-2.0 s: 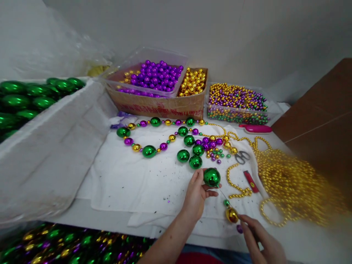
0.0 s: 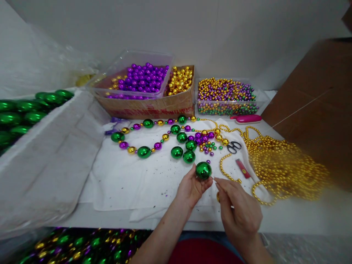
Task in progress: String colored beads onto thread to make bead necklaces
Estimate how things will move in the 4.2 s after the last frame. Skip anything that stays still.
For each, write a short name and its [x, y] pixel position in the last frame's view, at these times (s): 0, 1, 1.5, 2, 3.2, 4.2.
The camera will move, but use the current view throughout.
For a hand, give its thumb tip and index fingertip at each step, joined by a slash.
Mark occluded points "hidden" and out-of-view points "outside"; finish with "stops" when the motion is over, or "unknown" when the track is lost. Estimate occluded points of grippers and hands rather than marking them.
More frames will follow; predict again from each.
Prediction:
gold bead strand with large gold bead: [219, 197] [226, 166] [225, 166] [226, 167] [214, 191] [226, 174]
large green bead: [203, 171] [203, 172] [202, 171] [202, 171] [204, 173] [220, 207]
long beading needle: [215, 180] [215, 178] [213, 176] [215, 177] [219, 183] [235, 167]
left hand: [198, 165]/[205, 168] [196, 166]/[204, 168] [195, 166]/[204, 168] [195, 165]/[203, 168] [196, 164]/[206, 164] [214, 156]/[216, 152]
right hand: [223, 192]/[215, 184] [219, 184]/[213, 179] [217, 185]/[211, 179] [222, 185]/[216, 181] [217, 184]/[211, 184] [239, 177]/[230, 173]

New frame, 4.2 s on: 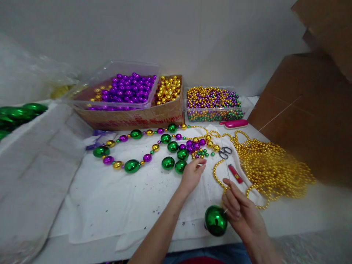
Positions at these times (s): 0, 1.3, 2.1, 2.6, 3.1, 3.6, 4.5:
gold bead strand with large gold bead: [220, 183] [224, 230] stops
large green bead: [216, 220] [237, 223] [235, 228] stops
long beading needle: [228, 175] hidden [217, 177] [215, 180] stops
left hand: [207, 165]/[209, 160] [197, 156]/[201, 156] [202, 157]/[205, 155] [199, 159]/[199, 157] [197, 158]/[200, 157] [197, 158]/[201, 159] [197, 159]/[202, 160]
right hand: [233, 185]/[224, 182] [248, 190]/[237, 182] [230, 197]/[222, 188] [233, 204]/[224, 195] stops

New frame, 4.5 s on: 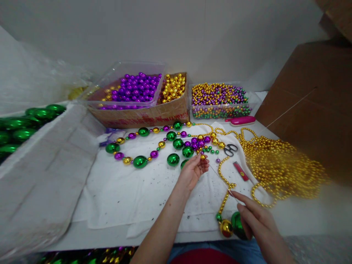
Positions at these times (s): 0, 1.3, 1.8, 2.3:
gold bead strand with large gold bead: [226, 227] [204, 189] [215, 199] [225, 192]
large green bead: [240, 224] [190, 206] [200, 199] [211, 201]
small purple bead: hidden hidden [209, 204] [221, 199]
small gold bead: [202, 157] [196, 195] [199, 195] [201, 196]
long beading needle: [219, 177] [299, 109] [286, 142] [278, 160]
left hand: [202, 156]/[206, 157] [206, 198]/[208, 204] [204, 190]/[206, 198] [201, 185]/[200, 193]
right hand: [239, 202]/[230, 193] [286, 130]/[279, 134] unknown

